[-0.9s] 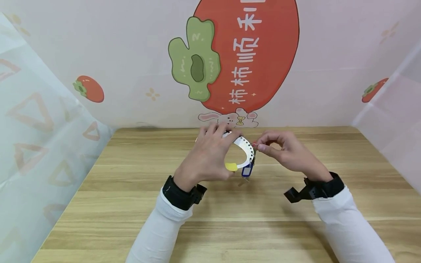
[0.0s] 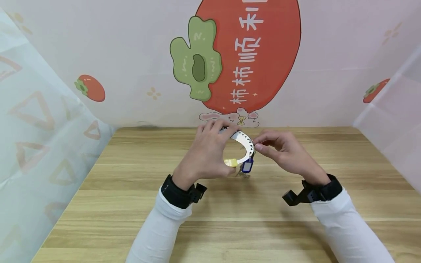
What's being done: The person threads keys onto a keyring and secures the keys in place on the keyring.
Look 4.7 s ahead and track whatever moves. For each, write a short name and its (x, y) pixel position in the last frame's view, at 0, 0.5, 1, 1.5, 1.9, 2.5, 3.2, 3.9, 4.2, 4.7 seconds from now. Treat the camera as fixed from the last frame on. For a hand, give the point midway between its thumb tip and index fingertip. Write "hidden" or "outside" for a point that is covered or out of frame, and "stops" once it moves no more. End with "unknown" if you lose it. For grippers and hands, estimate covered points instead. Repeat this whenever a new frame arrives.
key with green tag: hidden hidden (256, 159) (254, 157) (257, 156) (264, 163) (261, 158) (272, 165) (266, 158) (253, 153)

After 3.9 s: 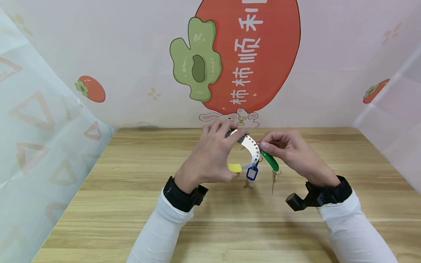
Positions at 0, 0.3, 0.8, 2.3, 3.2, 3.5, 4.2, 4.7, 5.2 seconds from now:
metal key organizer ring with yellow grip: (240, 151) (239, 149) (233, 144) (233, 145) (236, 147) (235, 152) (233, 149) stops
key with green tag: (272, 165) (266, 159) (253, 154) hidden hidden hidden hidden hidden hidden
left hand: (242, 154) (240, 152) (234, 146) (233, 146) (237, 150) (236, 156) (236, 149) stops
right hand: (257, 148) (254, 145) (248, 142) (247, 140) (251, 141) (249, 148) (249, 146) (249, 146) (251, 142)

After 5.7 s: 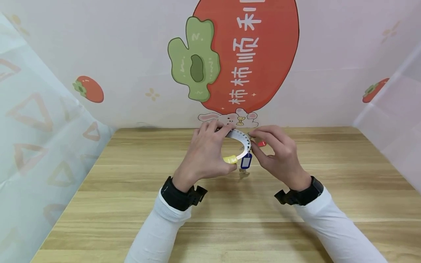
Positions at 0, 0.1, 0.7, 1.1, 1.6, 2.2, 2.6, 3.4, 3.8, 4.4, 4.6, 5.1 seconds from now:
key with red tag: (261, 144) (261, 144) (261, 144) (261, 144) (261, 144) (261, 144) (261, 144) (257, 145) (258, 146) (262, 144) (263, 143) (265, 153)
right hand: (247, 138) (248, 139) (249, 139) (247, 140) (256, 135) (263, 142) (266, 140) (263, 141) (263, 137) (261, 130) (263, 129) (263, 135)

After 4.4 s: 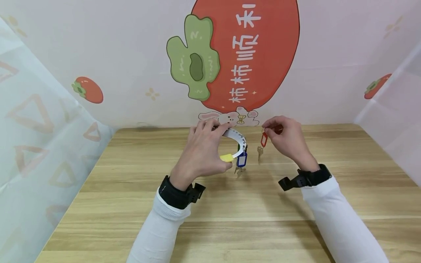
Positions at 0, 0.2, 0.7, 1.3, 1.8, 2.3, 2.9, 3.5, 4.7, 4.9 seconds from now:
metal key organizer ring with yellow grip: (228, 145) (227, 144) (225, 147) (223, 148) (223, 148) (224, 149) (224, 148) (229, 155) (232, 154) (233, 153)
key with red tag: (263, 143) (264, 143) (264, 151) (256, 155) (258, 151) (258, 149) (253, 154) (253, 163) stops
left hand: (230, 144) (229, 144) (226, 148) (221, 150) (223, 149) (224, 150) (225, 150) (229, 158) (230, 156) (233, 156)
right hand: (262, 129) (264, 127) (264, 134) (260, 138) (264, 135) (264, 133) (257, 140) (252, 150) stops

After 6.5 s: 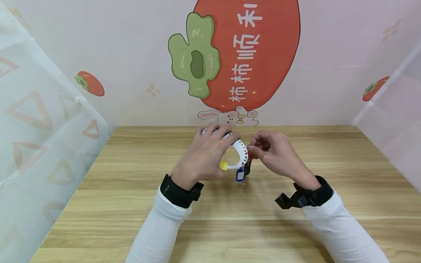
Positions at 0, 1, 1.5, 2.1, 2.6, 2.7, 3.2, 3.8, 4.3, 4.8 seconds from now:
key with red tag: (250, 159) (252, 158) (252, 159) (252, 159) (253, 159) (254, 159) (253, 160) (256, 161) (258, 161) (264, 157)

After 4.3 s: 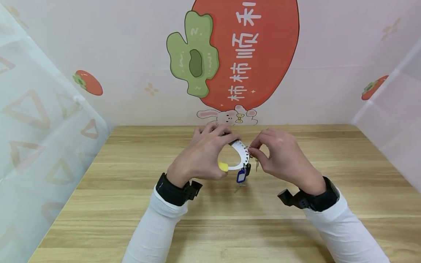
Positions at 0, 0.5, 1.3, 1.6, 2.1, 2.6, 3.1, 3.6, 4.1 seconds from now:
right hand: (249, 152) (249, 153) (249, 152) (250, 152) (249, 150) (247, 146) (247, 149) (252, 152) (252, 159)

